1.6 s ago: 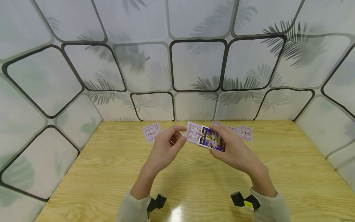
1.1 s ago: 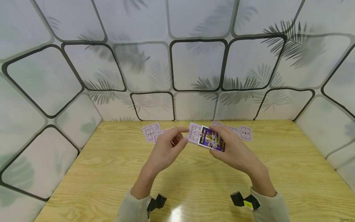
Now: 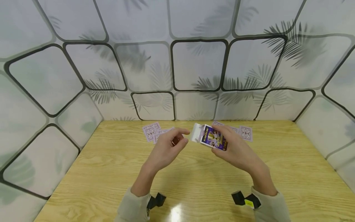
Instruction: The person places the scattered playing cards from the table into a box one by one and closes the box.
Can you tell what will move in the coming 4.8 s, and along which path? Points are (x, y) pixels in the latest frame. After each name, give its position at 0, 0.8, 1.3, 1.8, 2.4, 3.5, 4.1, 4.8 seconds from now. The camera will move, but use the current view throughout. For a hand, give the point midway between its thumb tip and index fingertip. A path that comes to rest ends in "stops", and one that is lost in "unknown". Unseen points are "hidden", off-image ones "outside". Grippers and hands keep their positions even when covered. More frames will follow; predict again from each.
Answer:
purple-patterned playing card: hidden (169, 141) (168, 150) (166, 151) (164, 157) (169, 153) (169, 131) (171, 126)
left hand: (188, 137) (170, 155) (167, 155) (164, 153) (162, 158) (164, 148) (164, 128) (164, 125)

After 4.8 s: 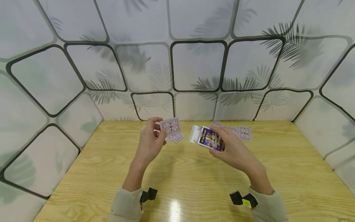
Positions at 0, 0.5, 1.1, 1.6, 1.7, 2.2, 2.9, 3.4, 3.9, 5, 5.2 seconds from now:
purple playing card box: (211, 139) (210, 140) (209, 142) (208, 143) (208, 143) (208, 142) (207, 143) (205, 145) (203, 145) (199, 148) (199, 148)
purple-patterned playing card: (170, 126) (177, 126) (182, 134) (184, 134) (184, 135) (184, 136) (185, 137) (187, 140) (187, 142) hidden hidden
left hand: (164, 125) (166, 124) (170, 126) (173, 127) (174, 128) (175, 129) (176, 131) (180, 133) (183, 135) (187, 138) (186, 138)
right hand: (209, 139) (209, 139) (207, 141) (205, 142) (206, 142) (206, 142) (204, 143) (202, 144) (201, 144) (196, 148) (197, 148)

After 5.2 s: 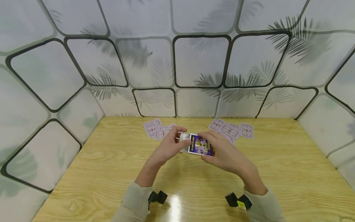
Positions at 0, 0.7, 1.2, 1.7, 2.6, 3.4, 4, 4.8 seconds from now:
purple playing card box: (201, 146) (207, 143) (208, 142) (206, 144) (208, 142) (206, 147) stops
purple-patterned playing card: (161, 134) (161, 134) (162, 137) (164, 145) (172, 137) (182, 144) stops
left hand: (188, 135) (165, 130) (159, 142) (159, 149) (166, 140) (172, 145) (171, 142) (175, 140)
right hand: (199, 145) (205, 143) (206, 142) (204, 144) (206, 143) (203, 148) stops

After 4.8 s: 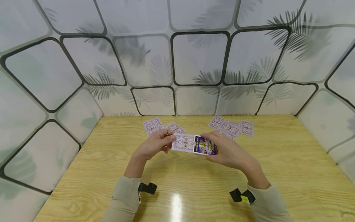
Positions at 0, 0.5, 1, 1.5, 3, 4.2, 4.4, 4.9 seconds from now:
left hand: (175, 138) (179, 139) (186, 143) (189, 145) (170, 131) (168, 137) (166, 137) (169, 138)

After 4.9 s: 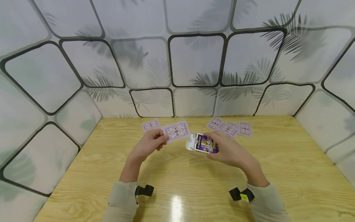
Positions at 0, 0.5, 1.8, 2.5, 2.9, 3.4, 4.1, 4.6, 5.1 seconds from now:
purple-patterned playing card: (176, 131) (180, 136) (182, 139) (183, 141) (184, 141) (185, 143) (185, 143) (186, 143) (187, 146)
left hand: (167, 139) (170, 140) (171, 140) (172, 141) (175, 142) (177, 143) (177, 143) (180, 143) (184, 141)

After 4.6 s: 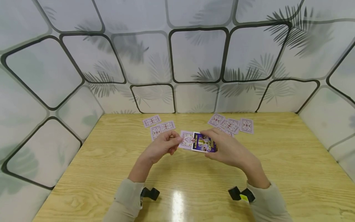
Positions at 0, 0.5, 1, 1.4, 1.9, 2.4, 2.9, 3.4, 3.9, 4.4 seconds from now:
purple-patterned playing card: (157, 131) (157, 131) (157, 131) (157, 131) (157, 131) (158, 132) (158, 132) (160, 137) (162, 149) (164, 153)
left hand: (181, 140) (184, 138) (187, 139) (188, 140) (187, 139) (167, 130) (157, 131) (158, 142) (160, 145) (161, 147)

